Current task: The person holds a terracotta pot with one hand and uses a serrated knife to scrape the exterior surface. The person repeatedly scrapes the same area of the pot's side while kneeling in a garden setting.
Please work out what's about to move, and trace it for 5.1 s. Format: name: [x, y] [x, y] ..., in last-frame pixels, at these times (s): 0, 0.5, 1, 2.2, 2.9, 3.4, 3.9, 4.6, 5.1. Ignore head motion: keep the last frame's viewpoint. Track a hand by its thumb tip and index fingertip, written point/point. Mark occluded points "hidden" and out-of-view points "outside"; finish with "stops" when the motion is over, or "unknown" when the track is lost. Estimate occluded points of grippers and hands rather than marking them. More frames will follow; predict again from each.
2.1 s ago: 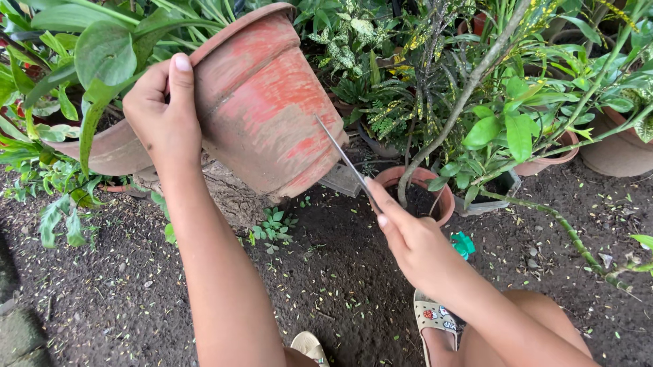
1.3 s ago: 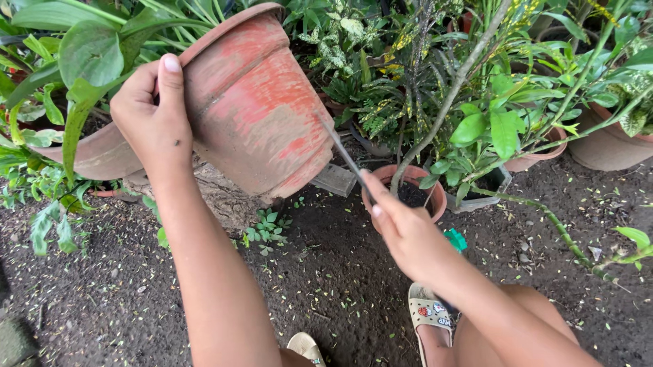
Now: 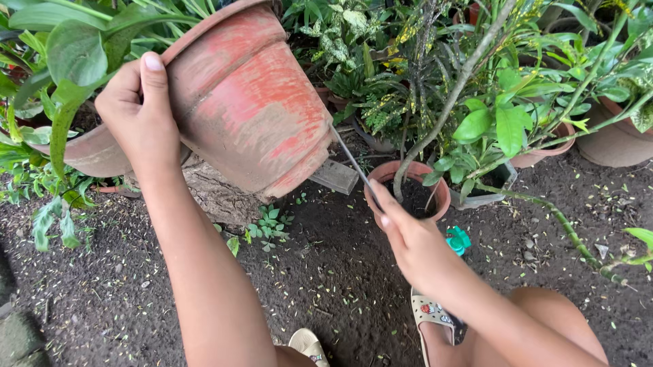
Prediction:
worn terracotta pot with broad-leaved plant: [248, 104] [251, 105] [254, 103] [257, 114] [258, 128] [251, 118] [244, 108] [247, 99] [240, 105]
black-handled knife with perforated blade: [375, 199] [368, 209] [387, 202] [393, 174] [385, 207] [410, 180] [373, 168] [386, 178] [379, 179]
left hand: [152, 55]/[164, 74] [156, 56]/[166, 66] [161, 49]/[169, 60] [192, 54]/[194, 57] [218, 51]/[219, 63] unknown
right hand: [385, 220]/[375, 182] [384, 240]/[373, 203] [389, 212]/[376, 174] [386, 158]/[386, 182] [387, 190]/[381, 208] [408, 160]/[405, 174] [370, 147]/[371, 159] [387, 172]/[383, 139] [376, 169]/[373, 138]

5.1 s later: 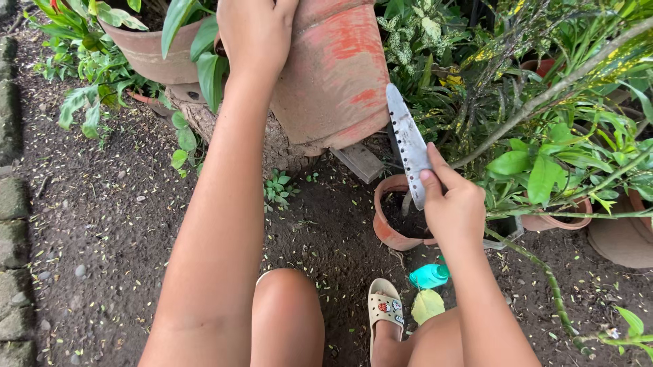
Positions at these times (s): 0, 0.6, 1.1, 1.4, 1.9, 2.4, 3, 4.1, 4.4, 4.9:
black-handled knife with perforated blade: [420, 181] [419, 178] [418, 176] [420, 181] [427, 177] [417, 169] [413, 164] [410, 157] [405, 165] [413, 157]
right hand: [421, 171]/[429, 144] [425, 154]/[425, 164] [422, 149]/[428, 171] [423, 152]/[430, 174] [427, 148]/[434, 173] [420, 143]/[427, 168] [418, 136]/[422, 159] [414, 131]/[419, 156] [410, 136]/[414, 156] [415, 132]/[421, 154]

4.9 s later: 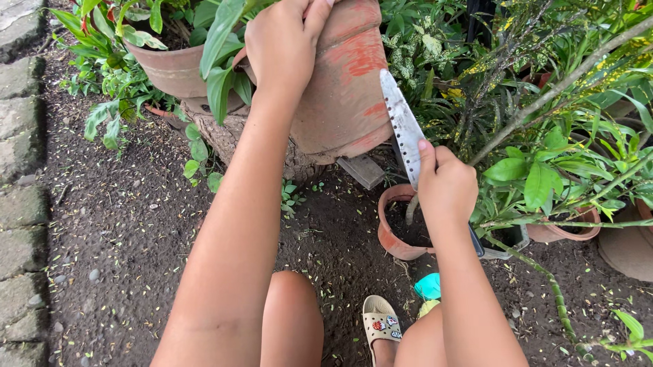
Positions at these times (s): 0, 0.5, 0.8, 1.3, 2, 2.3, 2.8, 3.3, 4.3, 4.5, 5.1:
black-handled knife with perforated blade: [419, 165] [406, 176] [413, 175] [402, 179] [411, 173] [412, 171] [412, 175] [416, 169] [409, 182] [413, 182] [423, 181]
left hand: outside/[317, 7] outside/[312, 19] outside/[315, 17] outside/[308, 23] outside/[308, 23] outside/[307, 22] outside/[307, 23] outside/[308, 20] outside/[311, 8] stops
right hand: [421, 142]/[428, 163] [413, 153]/[418, 174] [407, 154]/[418, 172] [403, 169]/[410, 136] [410, 162]/[418, 131] [411, 164]/[418, 133] [412, 163]/[418, 130] [415, 164]/[419, 132] [410, 177]/[411, 148] [415, 177]/[416, 146] [422, 174]/[420, 144]

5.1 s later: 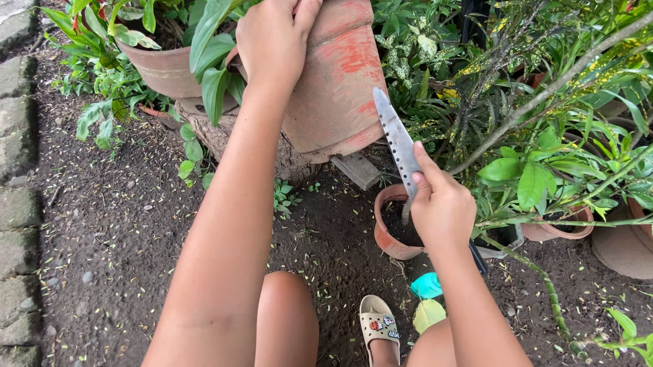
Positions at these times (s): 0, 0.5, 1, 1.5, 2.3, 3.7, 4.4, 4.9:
black-handled knife with perforated blade: [416, 181] [408, 190] [419, 188] [403, 195] [402, 198] [416, 201] [413, 201] [420, 200]
right hand: [415, 175]/[413, 145] [409, 186]/[404, 156] [416, 181]/[414, 151] [402, 193]/[400, 162] [402, 193]/[396, 165] [416, 196]/[411, 168] [412, 196]/[406, 168] [416, 190]/[416, 163]

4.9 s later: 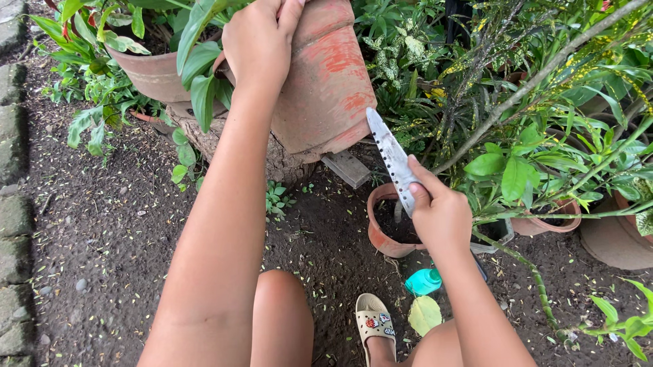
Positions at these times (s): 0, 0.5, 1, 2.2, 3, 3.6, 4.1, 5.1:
black-handled knife with perforated blade: [414, 197] [402, 207] [415, 198] [418, 204] [407, 210] [407, 207] [406, 198] [410, 193]
right hand: [411, 187]/[409, 160] [401, 196]/[402, 172] [410, 186]/[411, 163] [413, 192]/[414, 167] [405, 204]/[400, 180] [405, 204]/[399, 179] [409, 189]/[404, 168] [399, 187]/[405, 164]

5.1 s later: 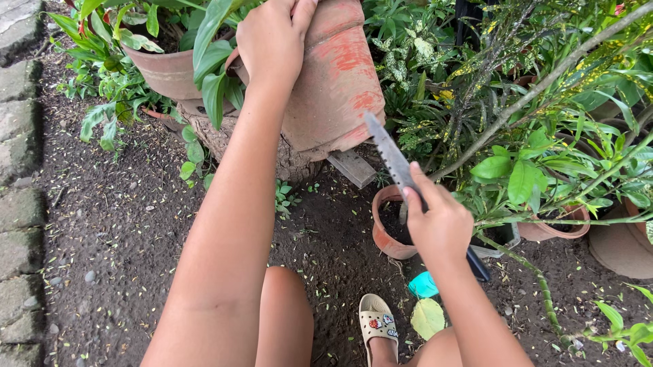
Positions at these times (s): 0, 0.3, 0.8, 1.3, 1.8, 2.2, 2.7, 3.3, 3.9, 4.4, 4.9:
black-handled knife with perforated blade: [415, 194] [419, 198] [403, 205] [420, 202] [404, 208] [407, 207] [414, 201] [393, 200] [406, 190] [402, 191] [414, 190]
right hand: [404, 188]/[411, 165] [407, 192]/[413, 168] [399, 198]/[400, 175] [410, 197]/[414, 173] [398, 202]/[400, 177] [402, 200]/[402, 177] [405, 196]/[406, 173] [390, 195]/[388, 171] [401, 189]/[402, 165] [398, 189]/[398, 166] [406, 185]/[408, 163]

